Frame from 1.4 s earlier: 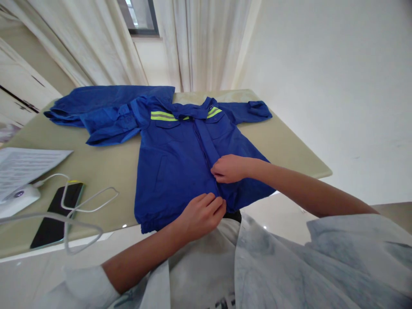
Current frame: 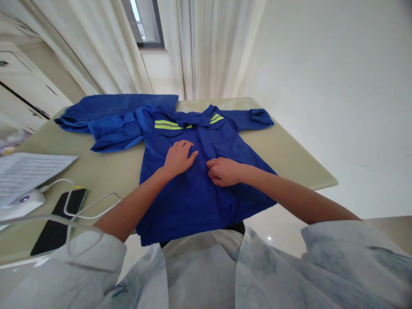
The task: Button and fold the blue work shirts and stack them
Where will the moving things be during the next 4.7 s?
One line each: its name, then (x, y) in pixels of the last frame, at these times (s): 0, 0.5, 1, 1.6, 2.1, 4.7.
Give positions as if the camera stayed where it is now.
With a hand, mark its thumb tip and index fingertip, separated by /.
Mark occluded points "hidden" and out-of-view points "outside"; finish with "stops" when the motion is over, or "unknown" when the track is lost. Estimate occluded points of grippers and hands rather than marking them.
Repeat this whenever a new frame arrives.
blue work shirt with reflective stripes: (196, 165) (199, 151) (194, 149) (191, 152) (191, 156) (194, 161)
left hand: (199, 152)/(195, 147) (194, 133)/(188, 125) (217, 191)/(228, 183) (216, 192)/(226, 178) (220, 198)/(227, 178) unknown
right hand: (213, 180)/(216, 180) (207, 164)/(207, 166) (211, 164)/(212, 166) (208, 154)/(210, 154) (215, 159)/(215, 159) (202, 122)/(199, 125)

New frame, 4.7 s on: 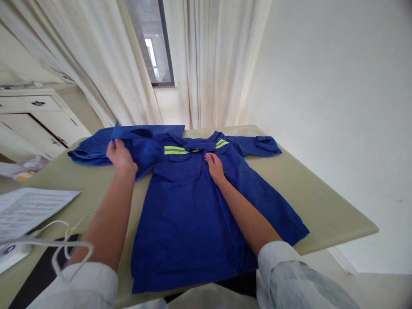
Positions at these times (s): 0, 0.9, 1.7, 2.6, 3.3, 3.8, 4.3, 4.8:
blue work shirt with reflective stripes: (200, 196) (198, 195) (197, 198) (201, 196) (207, 193) (202, 195) stops
right hand: (208, 154)/(205, 155) (225, 144)/(229, 140) (229, 143)/(232, 135) (237, 145)/(243, 140) (270, 140)/(270, 140) (175, 167)/(169, 156) (206, 154)/(211, 149) (215, 150)/(222, 143)

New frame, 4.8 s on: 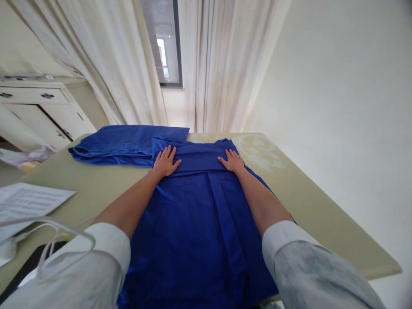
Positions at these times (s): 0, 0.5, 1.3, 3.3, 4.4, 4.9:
blue work shirt with reflective stripes: (200, 206) (199, 201) (201, 219) (195, 204) (254, 177) (270, 166)
left hand: (180, 161)/(175, 148) (171, 154)/(164, 145) (159, 197)/(149, 186) (163, 161)/(156, 162) (187, 196)/(188, 211) (187, 195)/(187, 208)
right hand: (218, 158)/(226, 151) (219, 153)/(226, 146) (239, 179)/(243, 166) (209, 207)/(205, 190) (222, 180)/(222, 169) (238, 155)/(237, 151)

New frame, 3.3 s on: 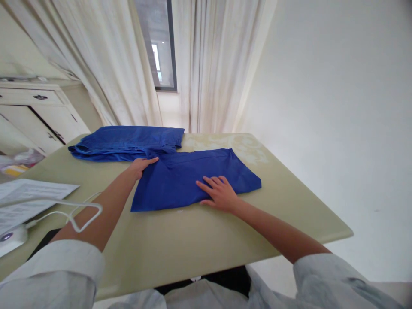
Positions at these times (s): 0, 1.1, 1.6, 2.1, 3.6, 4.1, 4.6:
blue work shirt with reflective stripes: (193, 178) (240, 163) (251, 154) (257, 158) stops
blue work shirt with white logo: (129, 140) (129, 140) (129, 140) (126, 140) (134, 146) (131, 149) (161, 186)
left hand: (162, 155)/(156, 156) (185, 183)/(186, 196) (185, 182)/(185, 194) (186, 184)/(184, 192) (158, 171)/(154, 169) (148, 166)/(153, 165) (184, 126)/(174, 122)
right hand: (204, 193)/(201, 179) (215, 172)/(215, 162) (229, 150)/(228, 147) (166, 136)/(171, 137) (169, 155)/(169, 153) (164, 114)/(166, 117) unknown

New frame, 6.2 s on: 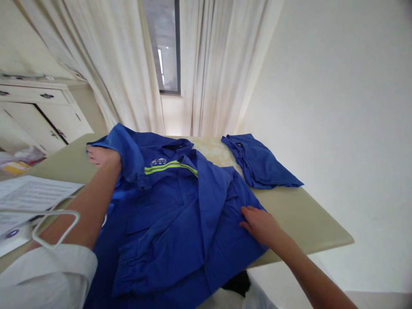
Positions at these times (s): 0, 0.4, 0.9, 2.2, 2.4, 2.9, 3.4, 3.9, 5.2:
blue work shirt with white logo: (180, 219) (181, 213) (185, 207) (186, 218) (188, 214) (188, 215) (186, 213) stops
left hand: (110, 138)/(102, 134) (168, 169)/(165, 158) (118, 131)/(109, 130) (180, 183)/(184, 173) (183, 189)/(187, 180) (186, 184)/(186, 178) (184, 184)/(184, 184) stops
right hand: (241, 219)/(239, 214) (206, 217)/(198, 219) unknown

